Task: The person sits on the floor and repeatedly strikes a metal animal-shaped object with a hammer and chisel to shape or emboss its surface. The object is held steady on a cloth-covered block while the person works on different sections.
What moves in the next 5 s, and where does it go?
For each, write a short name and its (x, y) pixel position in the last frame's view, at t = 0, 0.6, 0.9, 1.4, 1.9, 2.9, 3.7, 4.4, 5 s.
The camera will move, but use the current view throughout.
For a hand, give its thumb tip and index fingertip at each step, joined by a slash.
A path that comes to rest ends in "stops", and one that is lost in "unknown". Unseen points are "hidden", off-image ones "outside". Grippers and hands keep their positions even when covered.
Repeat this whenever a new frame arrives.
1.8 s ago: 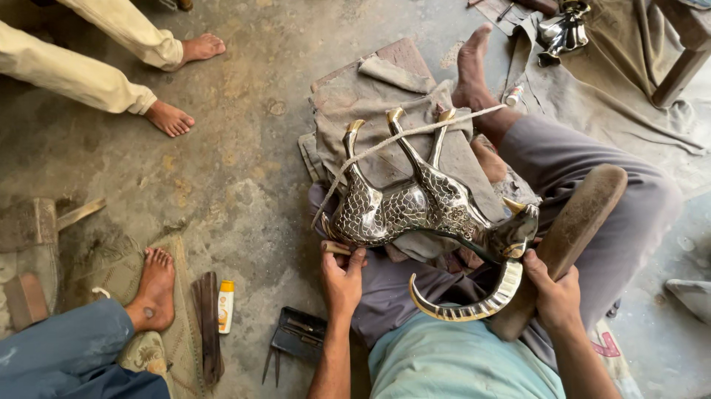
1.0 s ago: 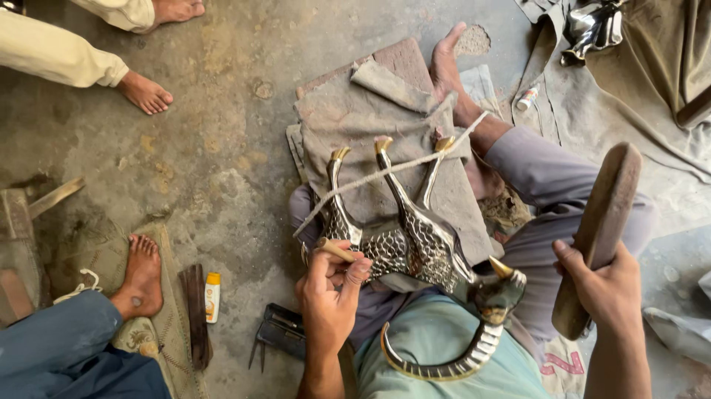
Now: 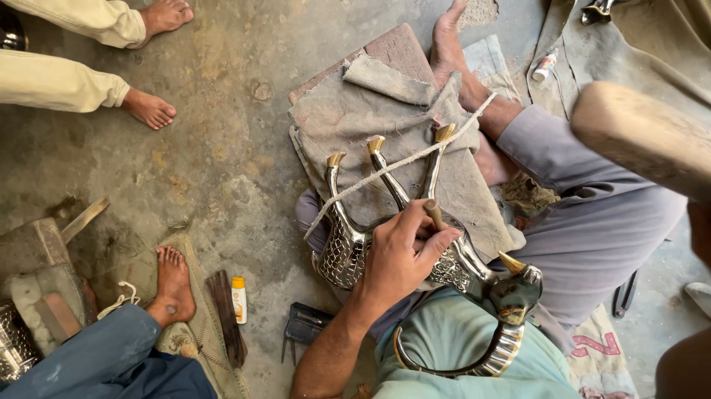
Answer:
wooden mallet stick: (655, 142) (566, 200) (611, 211) (662, 156) (574, 207) (614, 204) (588, 208) (552, 138) (549, 154)
small metal chisel: (435, 216) (465, 222) (468, 213) (474, 223) (472, 223) (481, 224) (431, 205) (433, 207) (437, 209)
left hand: (456, 233)/(438, 207) (466, 235)/(477, 198) (473, 233)/(474, 198) (467, 244)/(480, 207) (468, 244)/(478, 206) (473, 243)/(490, 209) (443, 226)/(435, 190) (443, 230)/(434, 195) (447, 232)/(435, 201)
right hand: (612, 204)/(635, 158) (617, 215)/(602, 169) (625, 229)/(632, 197) (585, 225)/(599, 183) (604, 225)/(604, 191) (594, 237)/(600, 202) (609, 238)/(618, 200) (580, 189)/(578, 132) (580, 191)/(576, 135)

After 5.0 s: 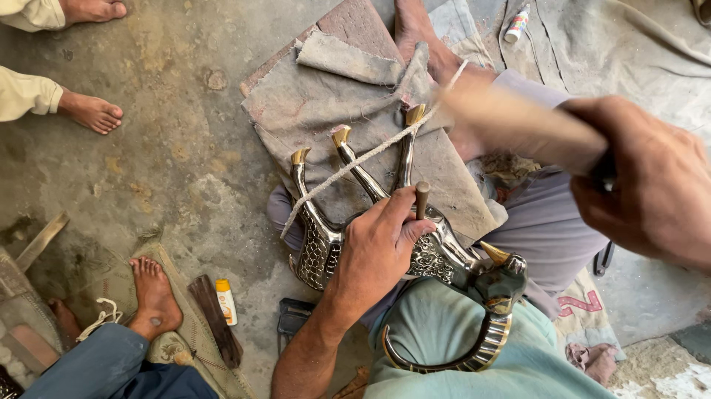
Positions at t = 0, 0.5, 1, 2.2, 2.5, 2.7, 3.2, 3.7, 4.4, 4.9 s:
wooden mallet stick: (539, 131) (509, 173) (517, 151) (564, 162) (542, 137) (493, 133) (459, 146) (489, 92) (486, 124) (488, 149)
small metal chisel: (421, 203) (424, 210) (426, 209) (393, 218) (381, 222) (387, 219) (386, 213) (390, 211) (394, 214) (396, 226)
left hand: (434, 227)/(418, 194) (436, 230)/(422, 199) (433, 233)/(427, 190) (411, 229)/(397, 206) (401, 233)/(391, 221) (407, 232)/(394, 223) (405, 228)/(384, 214) (408, 228)/(389, 217) (410, 232)/(394, 217) (414, 243)/(397, 227)
right hand: (574, 170)/(569, 107) (584, 184)/(553, 134) (558, 198)/(552, 135) (594, 187)/(591, 139) (578, 166)/(563, 116) (569, 140)/(526, 94) (528, 132)/(471, 98) (548, 144)/(520, 99) (525, 123)/(497, 93) (566, 149)/(522, 123)

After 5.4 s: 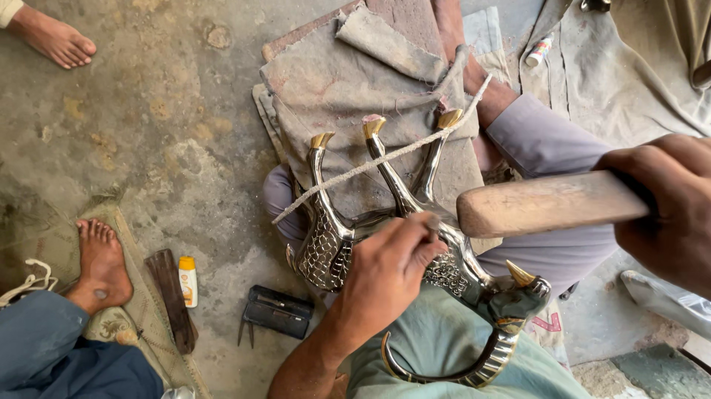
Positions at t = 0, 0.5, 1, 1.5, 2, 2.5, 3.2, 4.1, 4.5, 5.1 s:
wooden mallet stick: (567, 204) (575, 99) (565, 108) (534, 162) (524, 204) (520, 214) (606, 191) (591, 228) (587, 236) (622, 255)
small metal chisel: (432, 231) (423, 228) (425, 230) (429, 234) (432, 243) (410, 243) (379, 244) (340, 278) (363, 264) (480, 241)
left hand: (448, 244)/(437, 218) (445, 246)/(427, 229) (444, 246)/(427, 231) (448, 250)/(434, 230) (449, 254)/(434, 241) (442, 249)/(432, 223) (403, 257)/(393, 242) (364, 290)/(350, 270) (385, 276)/(376, 257) (476, 263)/(488, 226)
right hand: (628, 206)/(608, 169) (555, 184)/(560, 128) (586, 176)/(575, 119) (597, 183)/(578, 146) (596, 207)/(576, 158) (600, 223)/(573, 164) (601, 231)/(627, 205) (561, 229)/(578, 227) (557, 236)/(573, 232) (574, 285)/(605, 255)

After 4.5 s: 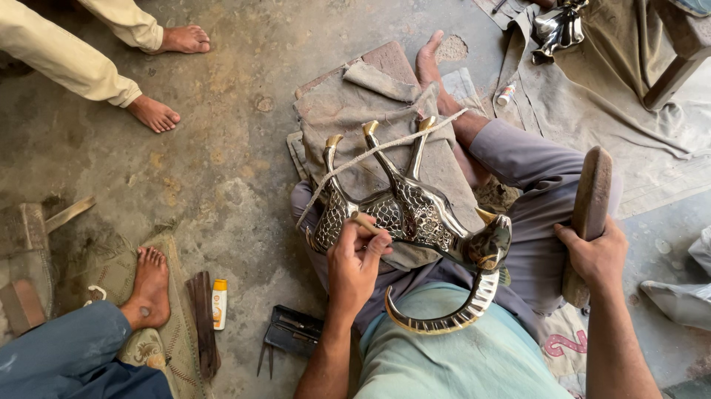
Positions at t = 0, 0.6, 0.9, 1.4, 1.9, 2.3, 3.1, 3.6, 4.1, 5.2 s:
wooden mallet stick: (588, 224) (609, 218) (594, 213) (567, 225) (569, 226) (567, 228) (590, 223) (560, 223) (583, 183) (543, 195)
small metal chisel: (368, 226) (458, 193) (468, 203) (472, 208) (476, 206) (476, 209) (481, 208) (472, 210) (460, 197) (462, 197)
left hand: (385, 232)/(379, 224) (458, 211)/(463, 181) (459, 216)/(473, 188) (458, 215)/(477, 194) (463, 214)/(480, 195) (462, 218)/(480, 197) (470, 221)/(484, 199) (456, 214)/(477, 199) (460, 213)/(464, 182) (455, 211)/(468, 181)
right hand: (559, 228)/(575, 225) (573, 253)/(596, 224) (578, 249)/(602, 207) (590, 258)/(592, 214) (584, 254)/(594, 216) (585, 251)/(592, 214) (571, 250)/(592, 224) (598, 241)/(599, 214) (604, 206)/(611, 190) (569, 213)/(573, 176)

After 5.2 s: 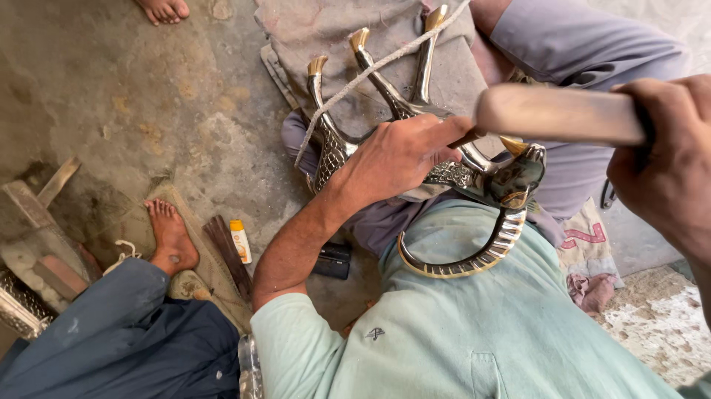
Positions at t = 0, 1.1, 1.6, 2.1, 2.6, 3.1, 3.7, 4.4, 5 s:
metal ibex figurine: (440, 173) (440, 173) (440, 173) (440, 173) (440, 173) (383, 173) (380, 162) (400, 175) (415, 182)
wooden mallet stick: (578, 116) (623, 108) (595, 116) (549, 133) (622, 118) (558, 155) (531, 156) (507, 155) (524, 89)
small metal chisel: (467, 139) (465, 141) (455, 149) (383, 157) (317, 164) (255, 150) (260, 209) (367, 146) (411, 135)
left hand: (459, 155)/(473, 118) (458, 160)/(470, 126) (447, 161)/(459, 131) (431, 165)/(460, 140) (341, 165)/(330, 159) (265, 153)/(271, 149) (268, 207)/(263, 204) (392, 155)/(371, 133) (424, 147)/(412, 119)
right hand: (611, 138)/(625, 88) (614, 153)/(635, 119) (621, 134)/(625, 109) (616, 151)/(605, 108) (581, 165)/(605, 150) (492, 191)/(512, 168) (473, 178)/(490, 165) (476, 193)/(500, 162) (589, 101)/(590, 60)

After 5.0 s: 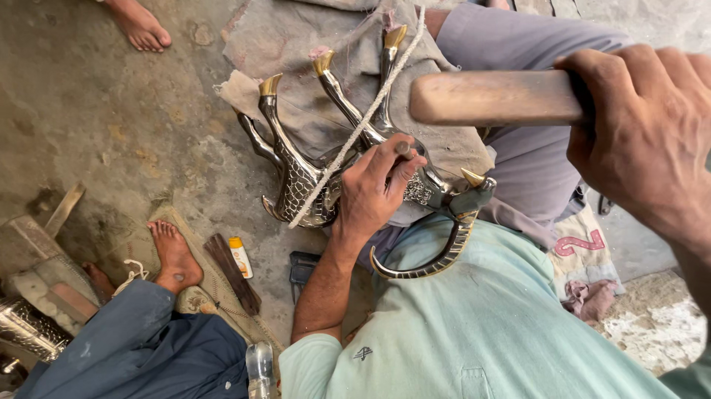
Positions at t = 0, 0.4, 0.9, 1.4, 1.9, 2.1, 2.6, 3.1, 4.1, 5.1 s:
wooden mallet stick: (520, 99) (530, 102) (518, 111) (504, 113) (505, 123) (525, 85) (553, 75) (520, 100) (637, 49) (547, 126)
small metal chisel: (407, 153) (411, 151) hidden hidden hidden (423, 152) (427, 150) (427, 152) (437, 148) (410, 144)
left hand: (420, 163)/(407, 137) (424, 162)/(416, 142) (422, 161)/(409, 142) (431, 158)/(416, 143) (434, 162)/(421, 141) (438, 164)/(425, 143) (437, 161)/(427, 142) (436, 161)/(429, 137) (436, 166)/(436, 131) (417, 156)/(414, 134)
right hand: (590, 107)/(588, 68) (583, 117)/(568, 64) (600, 120)/(577, 56) (597, 118)/(572, 56) (594, 118)/(569, 77) (585, 105)/(572, 50) (567, 97)/(565, 60) (579, 97)/(562, 51) (553, 106)/(564, 80) (595, 146)/(598, 107)

